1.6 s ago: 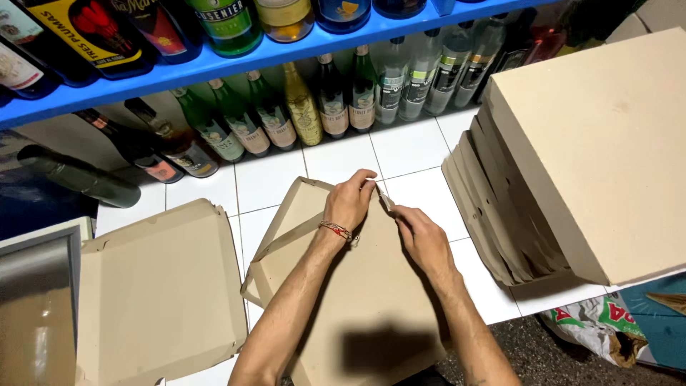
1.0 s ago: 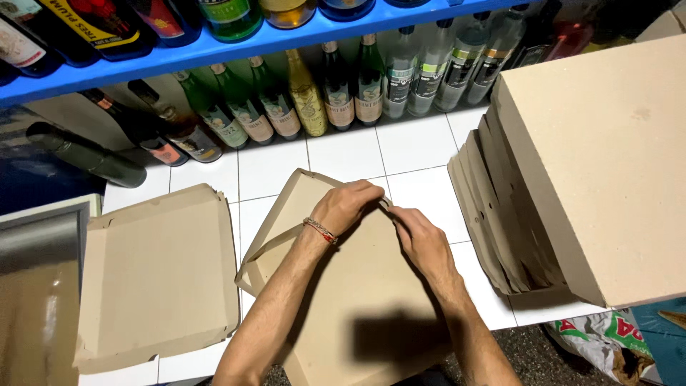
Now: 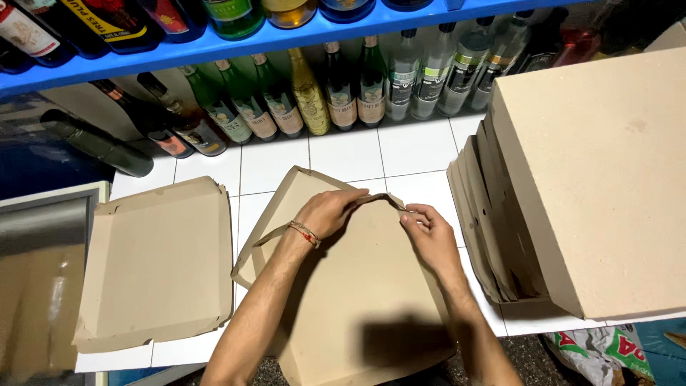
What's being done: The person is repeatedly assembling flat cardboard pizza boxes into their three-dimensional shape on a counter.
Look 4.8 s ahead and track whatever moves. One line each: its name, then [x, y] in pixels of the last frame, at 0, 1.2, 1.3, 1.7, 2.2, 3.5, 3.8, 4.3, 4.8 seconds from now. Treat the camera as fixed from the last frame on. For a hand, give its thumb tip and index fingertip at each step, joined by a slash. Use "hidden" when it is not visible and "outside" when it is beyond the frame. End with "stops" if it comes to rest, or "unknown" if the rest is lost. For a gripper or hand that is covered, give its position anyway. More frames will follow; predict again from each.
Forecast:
brown cardboard pizza box lid: [362, 300] [384, 185] [384, 180] [281, 229] [322, 248] [322, 251] [313, 253] [313, 256] [318, 257]
brown cardboard pizza box base: [300, 231] [300, 231] [300, 231] [300, 231] [300, 231] [300, 231] [300, 231] [314, 264] hidden
left hand: [352, 207]/[368, 192] [258, 300]/[259, 282] [261, 304]/[261, 285] [153, 219]/[217, 220] [236, 265]/[242, 238] [252, 268]/[250, 253] [241, 276]/[234, 259] [244, 304]/[253, 304] [247, 310]/[251, 310]
right hand: [404, 218]/[408, 205] [437, 203]/[460, 193] [438, 200]/[461, 193] [354, 239]/[354, 196] [392, 270]/[424, 222] [394, 241]/[402, 226] [389, 258]/[401, 252] [378, 304]/[387, 316] [386, 319]/[387, 322]

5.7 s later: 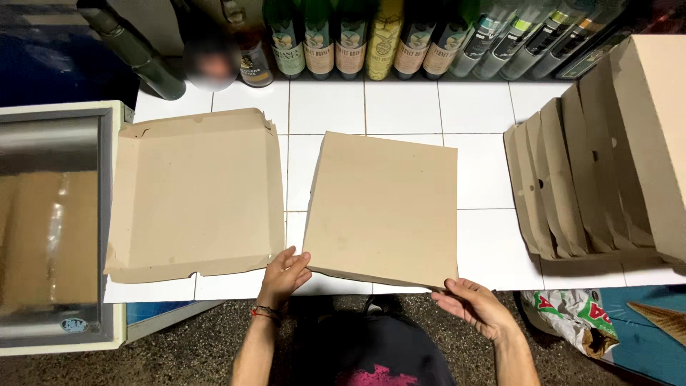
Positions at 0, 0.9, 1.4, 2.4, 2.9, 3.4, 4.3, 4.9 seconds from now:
brown cardboard pizza box lid: [384, 210] [386, 212] [383, 214] [386, 216] [354, 201] [569, 197] outside outside
left hand: [306, 253]/[297, 249] [308, 250]/[308, 246] [336, 176]/[324, 156] [326, 145]/[321, 150] [261, 142]/[271, 156] [405, 133]/[408, 125] [672, 61]/[626, 71] [626, 138]/[615, 95]
right hand: [448, 285]/[448, 285] [448, 279]/[444, 284] [451, 204]/[469, 193] [467, 166]/[462, 178] [454, 240]/[458, 217] outside outside outside

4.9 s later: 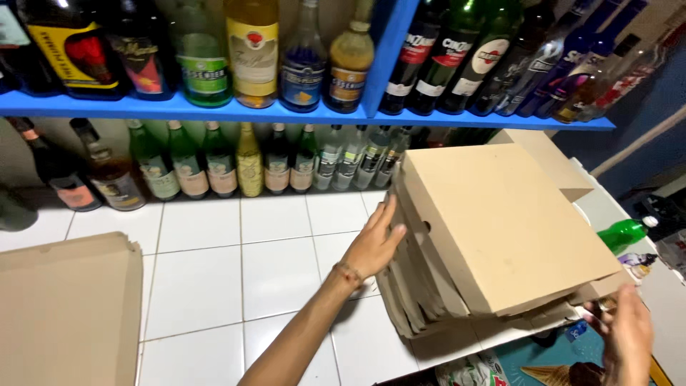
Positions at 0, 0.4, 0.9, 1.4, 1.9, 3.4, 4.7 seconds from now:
brown cardboard pizza box lid: [504, 225] [477, 225] stops
notched cardboard pizza box base: [64, 316] [64, 316] [64, 316] outside outside [263, 330] [281, 309]
left hand: [399, 226]/[392, 198] [250, 368]/[253, 351] outside outside outside outside/[139, 376] [219, 261]/[225, 256]

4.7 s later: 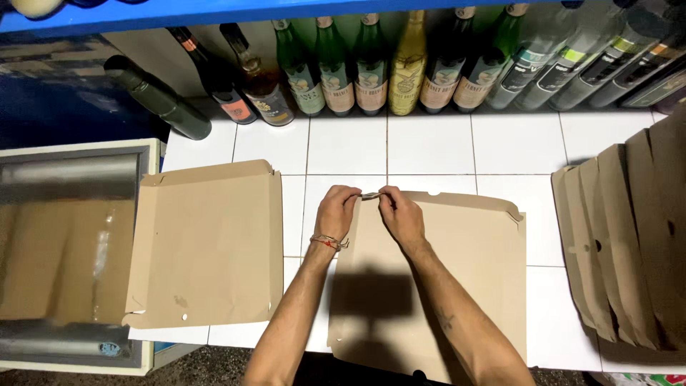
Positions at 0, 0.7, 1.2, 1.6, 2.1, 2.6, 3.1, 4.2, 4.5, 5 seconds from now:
notched cardboard pizza box base: [429, 284] [432, 286] [429, 287] [434, 293] [434, 302] [436, 308] [429, 316] [404, 247] [369, 274] [392, 275]
left hand: [354, 196]/[361, 190] [363, 195]/[371, 192] [436, 203]/[439, 191] [498, 213]/[505, 206] [502, 207]/[502, 207] [499, 217]/[507, 226] [489, 229]/[492, 239] outside [374, 351]/[380, 383] [346, 339]/[345, 333]
right hand: [383, 197]/[381, 191] [390, 194]/[384, 187] [488, 236]/[496, 221] [518, 238]/[526, 224] [512, 241]/[507, 234] [513, 244]/[515, 237] [506, 246]/[512, 239] [465, 310]/[467, 323] [473, 302]/[467, 314] [414, 374]/[422, 343]

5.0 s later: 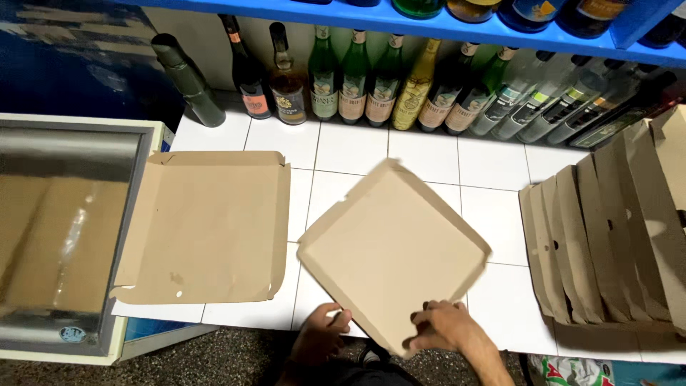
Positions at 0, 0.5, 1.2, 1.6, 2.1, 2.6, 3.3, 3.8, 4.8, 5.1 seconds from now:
notched cardboard pizza box base: [393, 255] [406, 264] [402, 278] [408, 282] [414, 278] [414, 280] [417, 280] [414, 279] [420, 282] [415, 285]
left hand: [349, 312]/[344, 310] [335, 226]/[323, 217] [330, 203]/[332, 204] [333, 204]/[339, 203] [341, 209]/[346, 211] [349, 204]/[351, 206] [339, 227]/[331, 219] [331, 224]/[333, 216] [339, 224]/[344, 208] [340, 226]/[339, 211]
right hand: [408, 345]/[413, 322] [370, 326]/[374, 321] [361, 207]/[359, 202] [364, 215]/[359, 209] [364, 213]/[361, 201] [384, 218]/[382, 203] [391, 217]/[387, 201] [368, 212]/[365, 209] [372, 216]/[368, 209] [415, 228]/[414, 214]

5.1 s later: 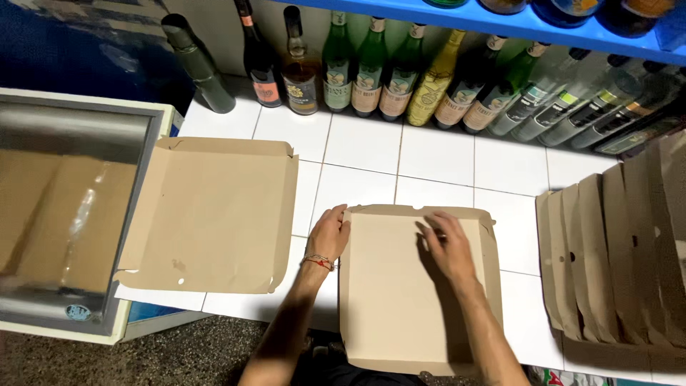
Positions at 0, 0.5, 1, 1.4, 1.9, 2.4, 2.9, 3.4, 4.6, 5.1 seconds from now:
notched cardboard pizza box base: [420, 289] [421, 290] [410, 295] [411, 296] [410, 301] [410, 310] [412, 310] [412, 310] [405, 266] [405, 266]
stained cardboard pizza box lid: [214, 216] [214, 216] [214, 216] [214, 216] [214, 216] [214, 216] [214, 216] [214, 216] [212, 215] [245, 244]
left hand: [346, 224]/[346, 208] [349, 221]/[357, 211] [352, 215]/[353, 204] [354, 216]/[352, 204] [476, 234]/[491, 229] [478, 233]/[477, 234] [475, 236]/[479, 240] [477, 233]/[483, 239] [258, 285]/[269, 272] [285, 333]/[290, 318]
right hand: [424, 231]/[424, 217] [392, 214]/[387, 206] [395, 214]/[392, 206] [473, 250]/[480, 246] [487, 262]/[489, 248] [487, 264]/[483, 252] [487, 262]/[484, 251] [487, 262]/[488, 255] [368, 263]/[374, 251] [305, 255]/[308, 243]

